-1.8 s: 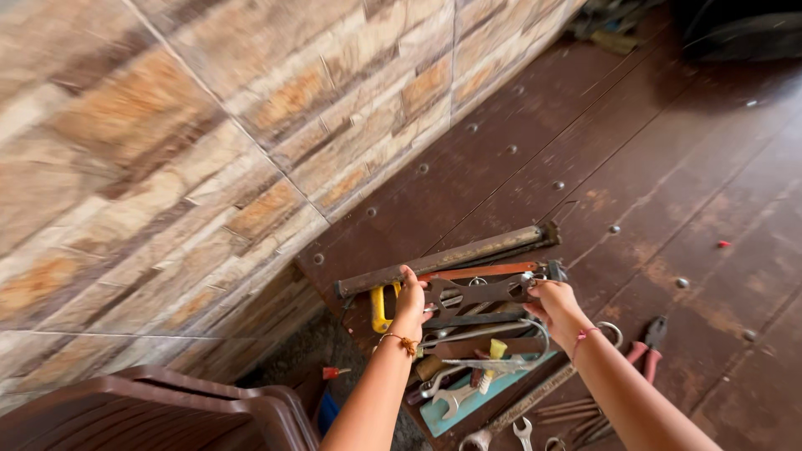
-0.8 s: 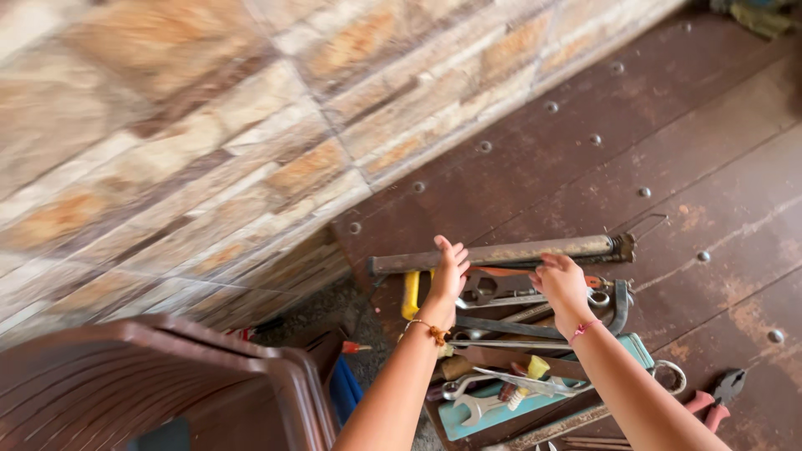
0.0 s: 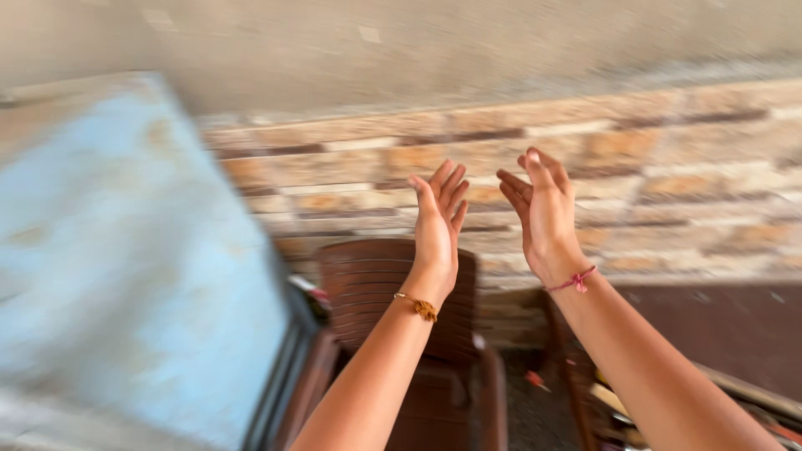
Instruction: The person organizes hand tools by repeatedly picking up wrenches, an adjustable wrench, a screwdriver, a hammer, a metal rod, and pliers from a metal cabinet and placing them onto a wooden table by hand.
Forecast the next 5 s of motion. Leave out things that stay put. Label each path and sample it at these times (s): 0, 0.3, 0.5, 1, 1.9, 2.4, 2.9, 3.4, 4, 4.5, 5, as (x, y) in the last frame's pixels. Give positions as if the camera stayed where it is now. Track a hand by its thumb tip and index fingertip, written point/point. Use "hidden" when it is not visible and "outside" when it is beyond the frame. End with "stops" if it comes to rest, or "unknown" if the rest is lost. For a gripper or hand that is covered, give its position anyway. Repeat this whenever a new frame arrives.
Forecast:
left hand: (412, 179)/(450, 159) (7, 147)/(123, 100) outside outside outside outside outside outside outside outside outside
right hand: (534, 157)/(527, 150) (251, 91)/(283, 86) outside outside outside outside outside outside outside outside outside

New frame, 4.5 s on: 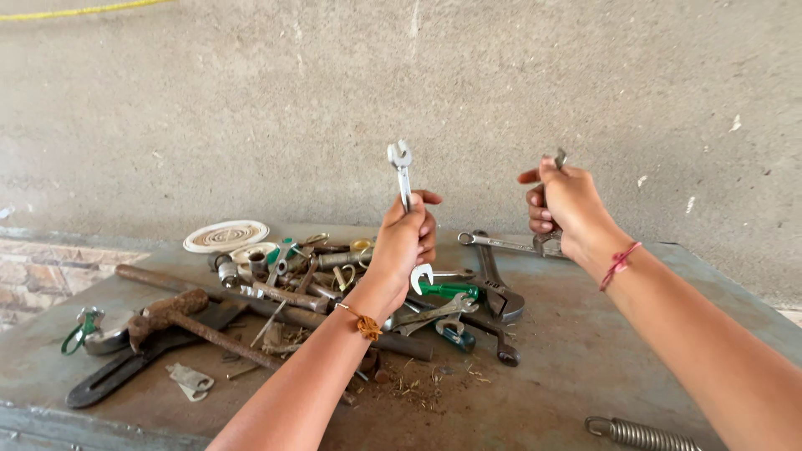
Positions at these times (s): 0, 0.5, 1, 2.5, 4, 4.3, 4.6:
shiny silver open-end wrench: (410, 214) (483, 227) outside outside outside outside hidden
small dark open-end wrench: (549, 204) (659, 224) outside hidden outside outside hidden
left hand: (418, 199)/(438, 208) (488, 187)/(500, 218) outside unknown
right hand: (548, 156)/(529, 178) (643, 170)/(641, 190) outside unknown

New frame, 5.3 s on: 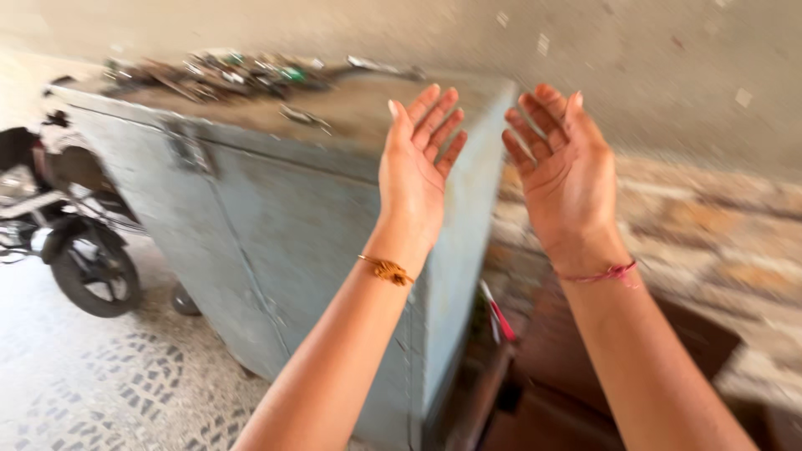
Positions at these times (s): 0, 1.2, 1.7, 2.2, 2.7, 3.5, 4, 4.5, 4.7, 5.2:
large black adjustable wrench: hidden (370, 99) (378, 103) (367, 86) (353, 73) (352, 52) (355, 33) (355, 15) (355, 13) outside
silver offset ring spanner: (382, 68) (405, 74) (410, 73) (415, 70) (410, 67) (428, 78) (409, 87) (398, 71) (400, 65) (407, 38)
left hand: (395, 102)/(438, 87) (388, 79)/(382, 75) (383, 94)/(382, 87) (379, 81)/(368, 84) (366, 72)/(353, 74) (358, 41)/(359, 44) (360, 19)/(362, 24) (362, 2)/(364, 6) (360, 1)/(362, 4) outside
right hand: (584, 98)/(543, 96) (392, 74)/(406, 66) (413, 75)/(423, 69) (432, 81)/(445, 70) (408, 85)/(421, 70) (427, 73)/(431, 82) (403, 88)/(417, 95) (394, 67)/(401, 76) (394, 63)/(402, 75) (408, 37)/(414, 41)

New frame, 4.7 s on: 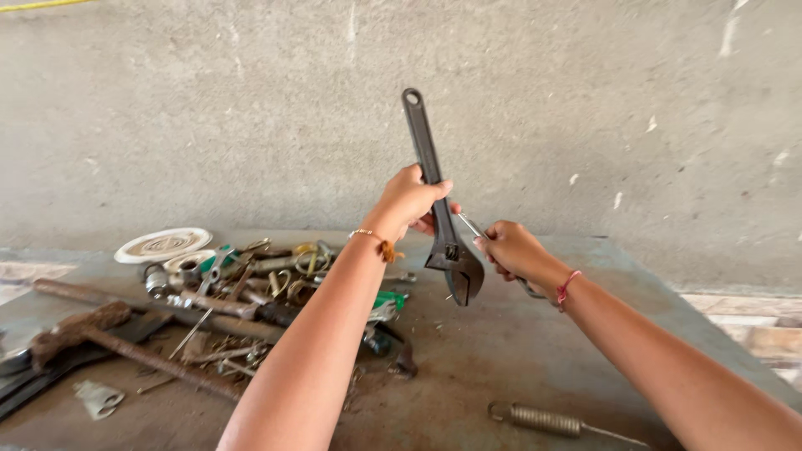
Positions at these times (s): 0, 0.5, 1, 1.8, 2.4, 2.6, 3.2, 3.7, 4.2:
large black adjustable wrench: (436, 198) (492, 188) outside outside outside outside outside outside outside
silver offset ring spanner: (497, 251) (586, 246) outside outside outside outside outside outside outside
left hand: (447, 185)/(441, 186) (507, 172)/(502, 173) outside outside outside outside outside outside outside
right hand: (477, 244)/(489, 257) (568, 239)/(562, 238) outside outside outside outside outside outside outside

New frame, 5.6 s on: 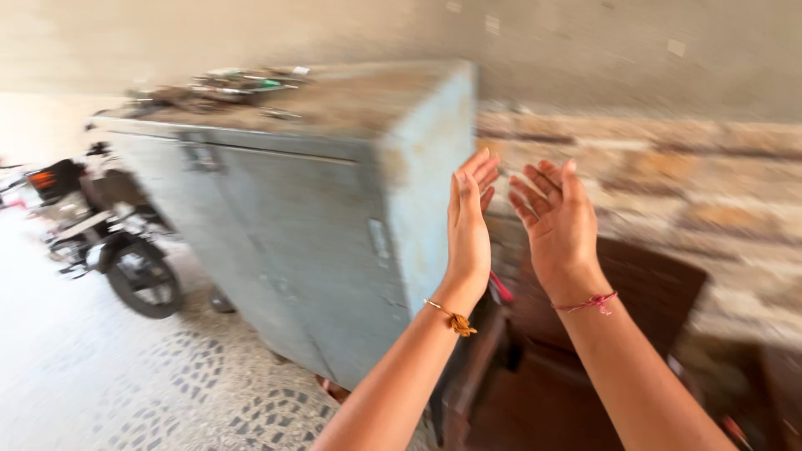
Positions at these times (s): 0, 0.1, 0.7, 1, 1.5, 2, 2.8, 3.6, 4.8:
metal coil spring with hooks: (281, 114) (281, 114) (281, 114) (299, 124) (270, 47) (250, 51) (249, 54) (266, 55) outside
green and yellow screwdriver: (266, 84) (266, 84) (266, 84) (266, 84) (266, 84) (266, 84) (283, 49) (271, 38) outside
left hand: (462, 174)/(486, 153) (367, 126)/(395, 100) (198, 56)/(226, 54) (212, 26)/(245, 32) (239, 7)/(291, 33) (253, 16)/(270, 40) (250, 18)/(268, 38) (255, 25)/(283, 40) outside
right hand: (573, 166)/(540, 166) (493, 108)/(461, 112) (262, 70)/(276, 68) (280, 121)/(301, 112) (276, 32)/(287, 38) (294, 91)/(306, 89) (309, 73)/(334, 86) (305, 36)/(309, 54) outside

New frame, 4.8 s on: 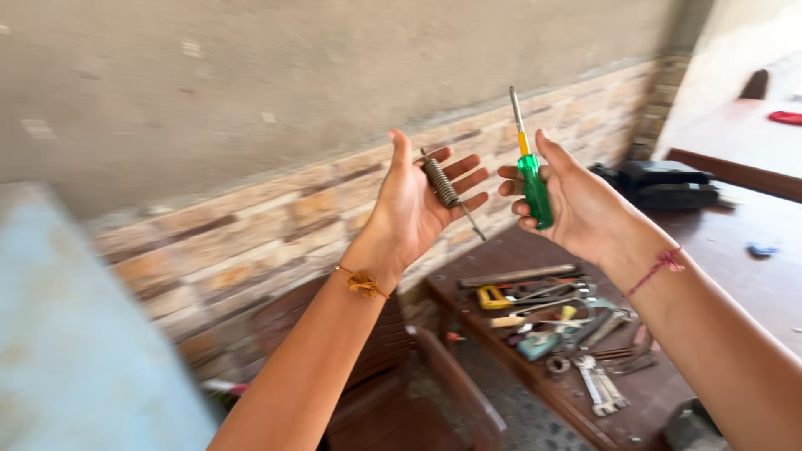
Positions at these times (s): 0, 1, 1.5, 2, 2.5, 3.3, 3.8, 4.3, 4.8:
metal coil spring with hooks: (441, 183) (604, 314) (581, 388) (589, 395) (604, 375) hidden hidden hidden hidden
green and yellow screwdriver: (530, 170) (635, 291) (619, 376) (613, 379) (619, 373) hidden hidden hidden hidden
left hand: (391, 134)/(451, 151) (604, 306)/(602, 303) (589, 389)/(578, 390) (587, 394)/(580, 393) (573, 349)/(569, 351) (327, 300)/(336, 281) unknown
right hand: (541, 132)/(505, 175) (627, 299)/(622, 301) (613, 385)/(616, 388) (609, 390)/(619, 392) (597, 347)/(594, 355) (416, 218)/(392, 223) outside unknown

